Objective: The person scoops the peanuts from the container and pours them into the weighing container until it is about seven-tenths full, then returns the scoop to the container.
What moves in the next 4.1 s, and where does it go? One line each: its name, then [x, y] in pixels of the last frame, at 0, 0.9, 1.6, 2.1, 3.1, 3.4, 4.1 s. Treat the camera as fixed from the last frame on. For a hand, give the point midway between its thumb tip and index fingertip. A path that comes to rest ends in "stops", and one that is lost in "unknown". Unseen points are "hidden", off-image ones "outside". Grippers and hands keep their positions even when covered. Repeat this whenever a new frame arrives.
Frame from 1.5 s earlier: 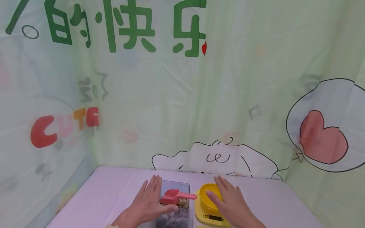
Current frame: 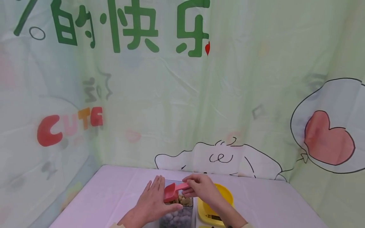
pink plastic scoop: [173, 191] [186, 198] [181, 199] [178, 198] stops
right hand: [192, 180] [199, 185] [195, 187] [194, 187] stops

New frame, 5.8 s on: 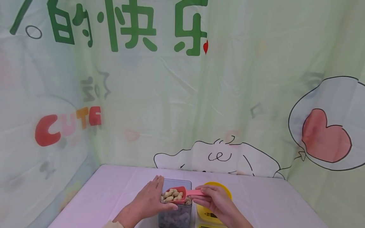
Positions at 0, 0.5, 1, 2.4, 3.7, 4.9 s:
pink plastic scoop: [181, 194] [186, 191] [191, 187] [222, 184] [233, 188] [233, 191]
right hand: [207, 186] [212, 184] [218, 181] [251, 181] [264, 186] [259, 187]

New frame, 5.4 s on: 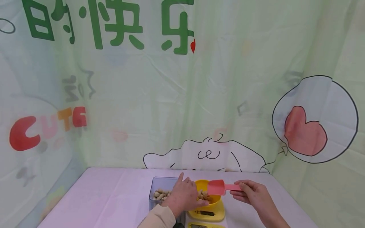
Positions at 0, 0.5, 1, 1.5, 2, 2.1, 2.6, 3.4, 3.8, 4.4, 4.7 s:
pink plastic scoop: [221, 187] [221, 186] [219, 184] [213, 181] [203, 176] [200, 174] [186, 175] [178, 182] [177, 183] [176, 186] [175, 186]
left hand: [210, 194] [210, 190] [205, 181] [189, 172] [177, 171] [175, 171] [171, 181] [169, 184] stops
right hand: [245, 182] [246, 181] [246, 177] [239, 173] [227, 167] [225, 166] [210, 166] [195, 170] [189, 172] [185, 173] [184, 172]

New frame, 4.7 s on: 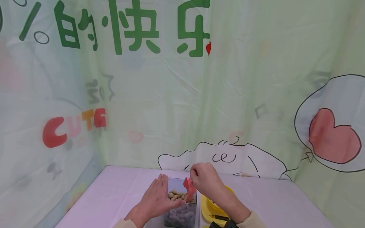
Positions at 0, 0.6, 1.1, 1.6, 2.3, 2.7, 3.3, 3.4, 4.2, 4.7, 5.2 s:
pink plastic scoop: [190, 188] [190, 190] [187, 195] [185, 196] [181, 195] [181, 194] [184, 193] [185, 192] [189, 192] [190, 191] [193, 187]
right hand: [198, 174] [199, 175] [199, 183] [199, 184] [195, 185] [198, 184] [204, 183] [206, 183] [214, 183] [217, 183] [221, 179]

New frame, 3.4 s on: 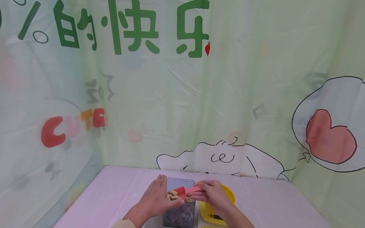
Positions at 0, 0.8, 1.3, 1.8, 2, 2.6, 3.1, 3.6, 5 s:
pink plastic scoop: [184, 192] [187, 192] [188, 191] [191, 187] [194, 185] [205, 183] [214, 185] [223, 186] [234, 189]
right hand: [204, 183] [212, 183] [215, 183] [219, 179] [222, 178] [233, 177] [243, 179] [253, 182] [265, 186]

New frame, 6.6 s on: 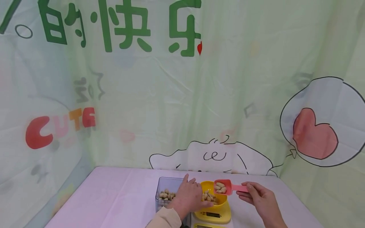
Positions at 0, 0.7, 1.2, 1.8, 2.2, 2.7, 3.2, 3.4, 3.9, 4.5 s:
pink plastic scoop: [227, 187] [227, 186] [228, 186] [228, 186] [227, 183] [223, 182] [217, 177] [213, 176] [201, 174] [190, 180]
left hand: [214, 197] [214, 197] [214, 197] [215, 195] [214, 184] [200, 176] [187, 175] [183, 175] [175, 184] [174, 185]
right hand: [253, 182] [250, 182] [251, 181] [252, 181] [253, 180] [249, 177] [244, 172] [240, 170] [226, 168] [213, 172]

